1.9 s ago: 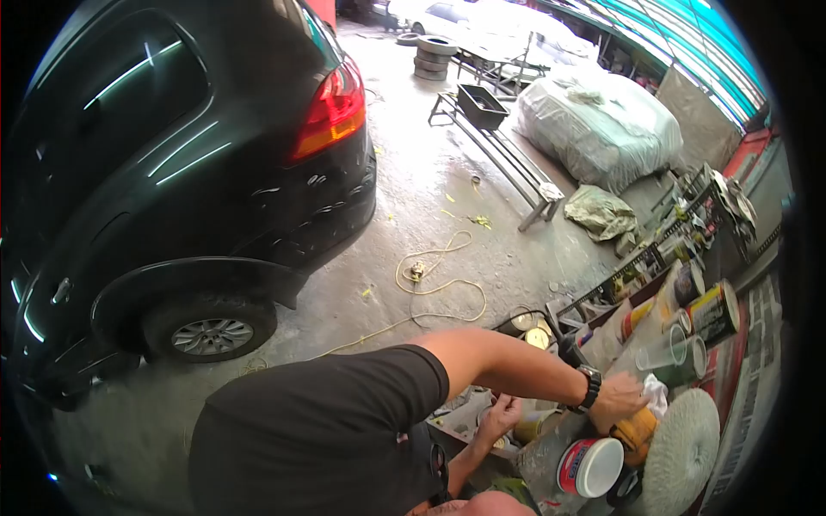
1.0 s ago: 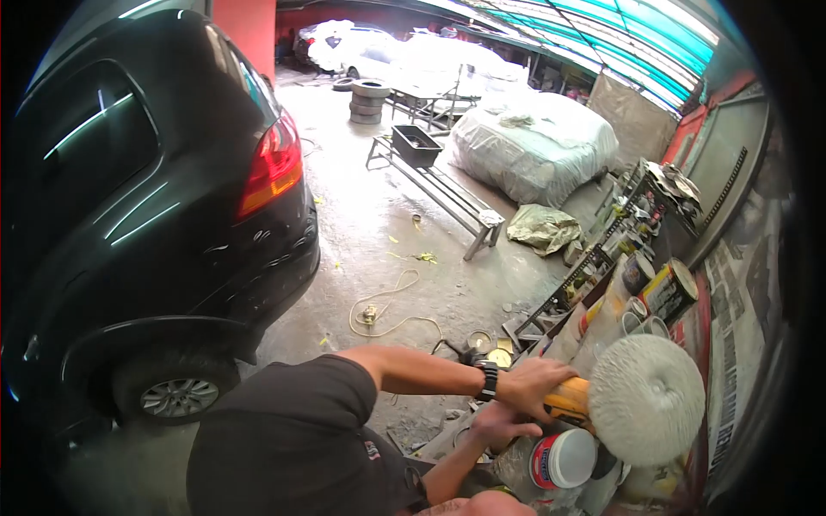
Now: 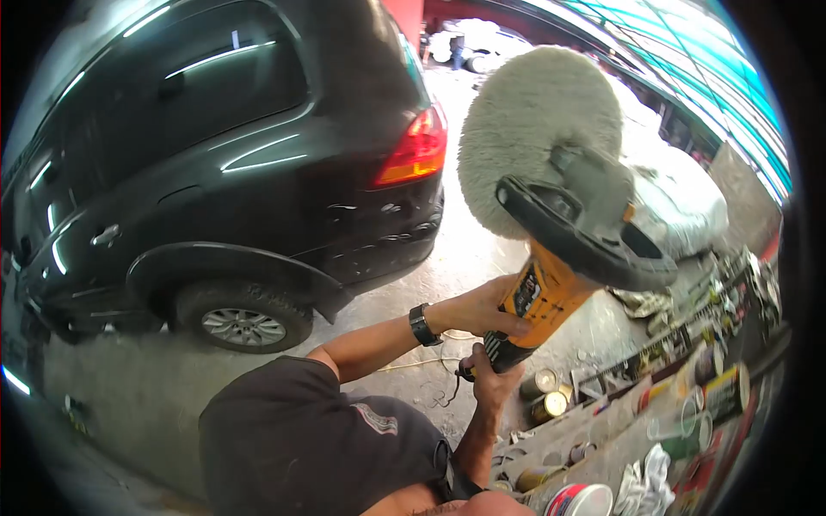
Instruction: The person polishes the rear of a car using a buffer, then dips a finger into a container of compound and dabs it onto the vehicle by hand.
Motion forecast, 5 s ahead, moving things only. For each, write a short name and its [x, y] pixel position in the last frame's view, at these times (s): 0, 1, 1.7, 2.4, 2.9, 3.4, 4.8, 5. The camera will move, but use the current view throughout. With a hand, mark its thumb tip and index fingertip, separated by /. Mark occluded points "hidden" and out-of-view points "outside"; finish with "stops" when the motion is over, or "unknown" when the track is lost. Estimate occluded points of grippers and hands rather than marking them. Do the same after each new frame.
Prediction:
orange electric buffer with white wool pad: [561, 252] [352, 280] [382, 258] [392, 281] [396, 257] [372, 255] [385, 249] [415, 239]
left hand: [529, 335]/[547, 297] [342, 275]/[331, 278] [356, 291]/[355, 305] [393, 289]/[384, 293] [404, 269]/[391, 285] [367, 264]/[363, 285] [386, 258]/[377, 275] [423, 248]/[409, 260]
right hand: [478, 347]/[486, 338] [395, 357]/[398, 348] [470, 286]/[470, 270] [444, 320]/[448, 323] [444, 290]/[450, 274] [416, 282]/[429, 268] [429, 279]/[437, 267] [454, 270]/[460, 259]

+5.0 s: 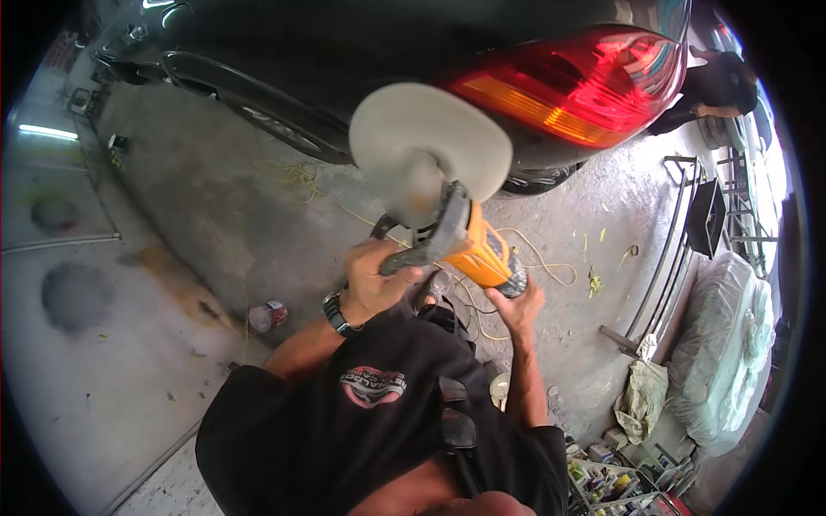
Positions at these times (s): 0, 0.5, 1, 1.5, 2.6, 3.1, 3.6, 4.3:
orange electric buffer with white wool pad: [452, 226] [414, 215] [472, 238] [364, 192] [393, 195] [302, 166] [437, 230] [404, 217]
left hand: [424, 273]/[404, 258] [389, 238]/[375, 245] [445, 274]/[435, 263] [329, 210]/[327, 217] [354, 235]/[337, 224] [263, 174]/[265, 195] [414, 254]/[403, 255] [381, 234]/[370, 245]
right hand: [482, 288]/[512, 271] [456, 268]/[486, 257] [502, 298]/[528, 282] [416, 250]/[449, 238] [433, 261]/[466, 239] [357, 220]/[400, 214] [476, 290]/[499, 278] [449, 270]/[478, 260]

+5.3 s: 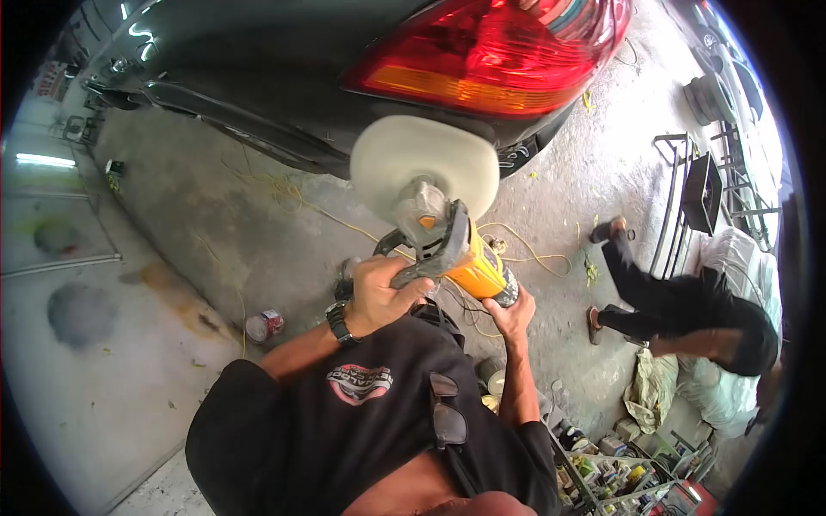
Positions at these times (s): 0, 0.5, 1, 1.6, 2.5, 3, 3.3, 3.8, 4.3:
orange electric buffer with white wool pad: [448, 236] [411, 230] [412, 231] [379, 224] [479, 235] [478, 239] [451, 235] [442, 226] [436, 233]
left hand: [436, 283]/[412, 280] [393, 257]/[380, 262] [374, 274]/[357, 261] [346, 239]/[340, 247] [481, 284]/[450, 287] [478, 284]/[450, 283] [447, 272]/[420, 280] [428, 276]/[399, 270] [419, 275]/[398, 271]
right hand: [480, 298]/[501, 277] [457, 283]/[481, 268] [447, 293]/[477, 274] [427, 276]/[453, 264] [513, 284]/[533, 264] [515, 290]/[532, 267] [497, 282]/[517, 266] [491, 283]/[518, 265] [481, 292]/[506, 273]

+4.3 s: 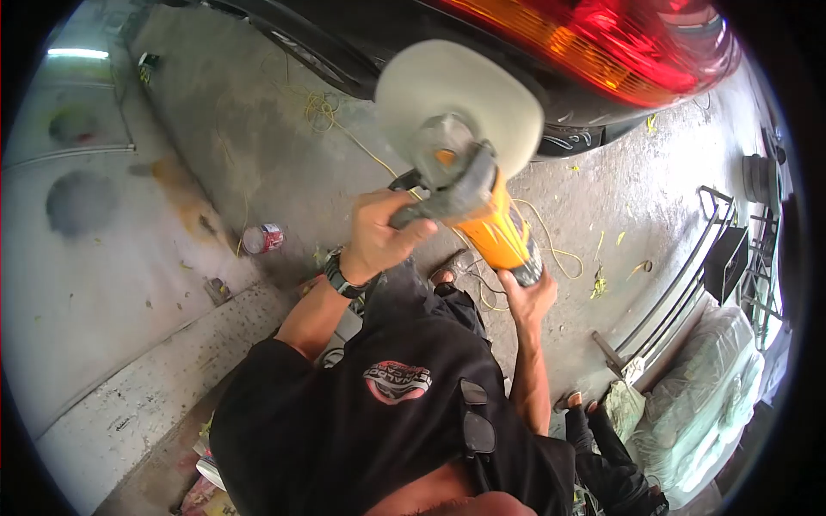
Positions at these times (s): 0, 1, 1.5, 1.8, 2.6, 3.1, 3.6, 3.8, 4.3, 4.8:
orange electric buffer with white wool pad: [469, 187] [499, 218] [539, 213] [531, 207] [541, 205] [553, 187] [600, 184] [581, 187] [630, 182] [635, 182]
left hand: [440, 227]/[415, 215] [510, 249]/[485, 242] [573, 284]/[549, 271] [565, 274]/[553, 261] [573, 292]/[576, 275] [588, 285]/[594, 271] [620, 274]/[628, 258] [609, 291]/[621, 277] [656, 266]/[660, 250] [665, 270]/[664, 254]
right hand: [496, 268]/[527, 256] [512, 275]/[525, 263] [531, 258]/[527, 234] [521, 260]/[514, 240] [513, 267]/[466, 244] [505, 255]/[460, 232] [555, 260]/[505, 232] [541, 260]/[492, 239] [582, 260]/[538, 238] [583, 260]/[546, 236]

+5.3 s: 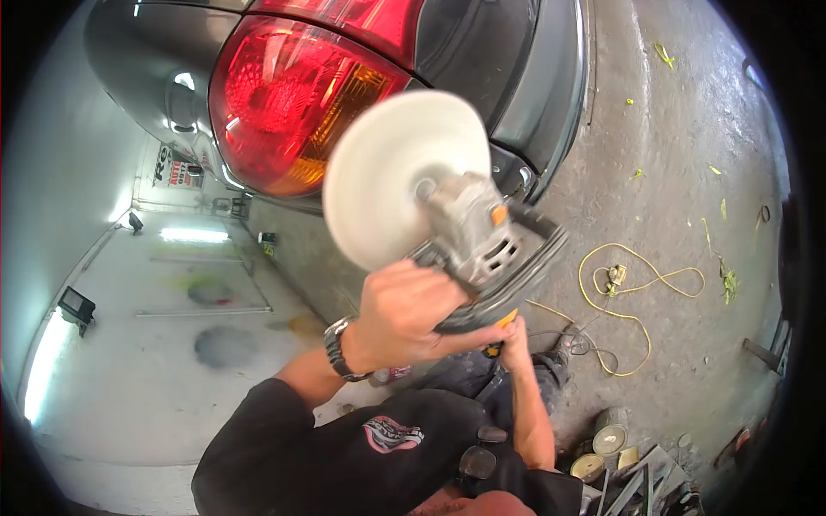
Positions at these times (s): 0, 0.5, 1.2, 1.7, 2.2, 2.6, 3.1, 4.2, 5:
orange electric buffer with white wool pad: [467, 230] [473, 220] [518, 106] [527, 101] [468, 246] [478, 207] [454, 245] [452, 241] [476, 215]
left hand: [487, 329]/[453, 307] [499, 320]/[465, 292] [616, 136]/[548, 120] [626, 116]/[551, 104] [499, 329]/[466, 314] [501, 304]/[466, 281] [489, 336]/[456, 323] [499, 335]/[454, 326] [469, 329]/[424, 304]
right hand: [511, 329]/[486, 314] [520, 325]/[490, 316] [597, 242]/[550, 256] [606, 230]/[558, 245] [505, 344]/[473, 336] [522, 321]/[487, 311] [475, 334]/[440, 325] [476, 333]/[439, 320] [512, 326]/[490, 317]

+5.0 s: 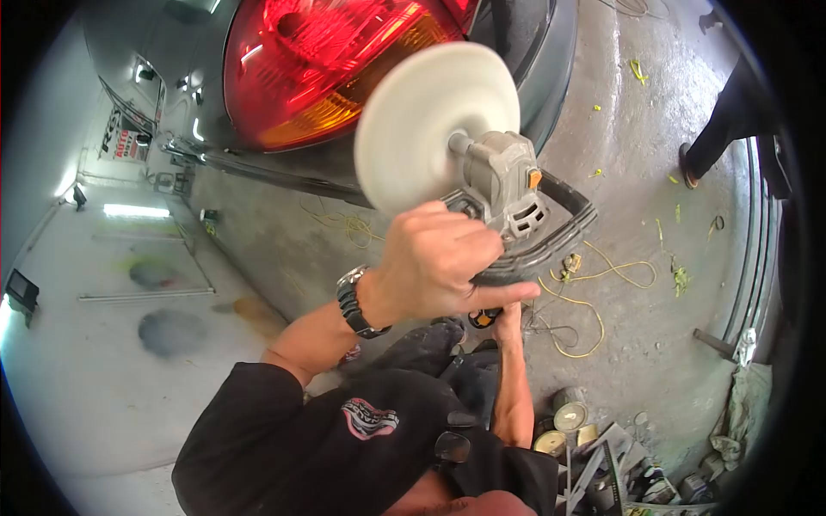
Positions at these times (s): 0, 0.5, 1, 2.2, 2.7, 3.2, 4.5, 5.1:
orange electric buffer with white wool pad: [494, 184] [425, 265] [475, 266] [562, 207] [563, 196] [516, 251] [523, 247] [559, 201]
left hand: [516, 287]/[475, 262] [409, 340]/[375, 324] [447, 312]/[422, 302] [561, 227]/[540, 222] [569, 221]/[545, 213] [522, 293]/[493, 287] [530, 288]/[500, 279] [564, 241]/[536, 233]
right hand: [513, 296]/[479, 291] [459, 337]/[452, 323] [517, 348]/[518, 352] [608, 297]/[588, 318] [607, 285]/[585, 305] [564, 327]/[553, 335] [570, 327]/[553, 336] [606, 292]/[590, 300]

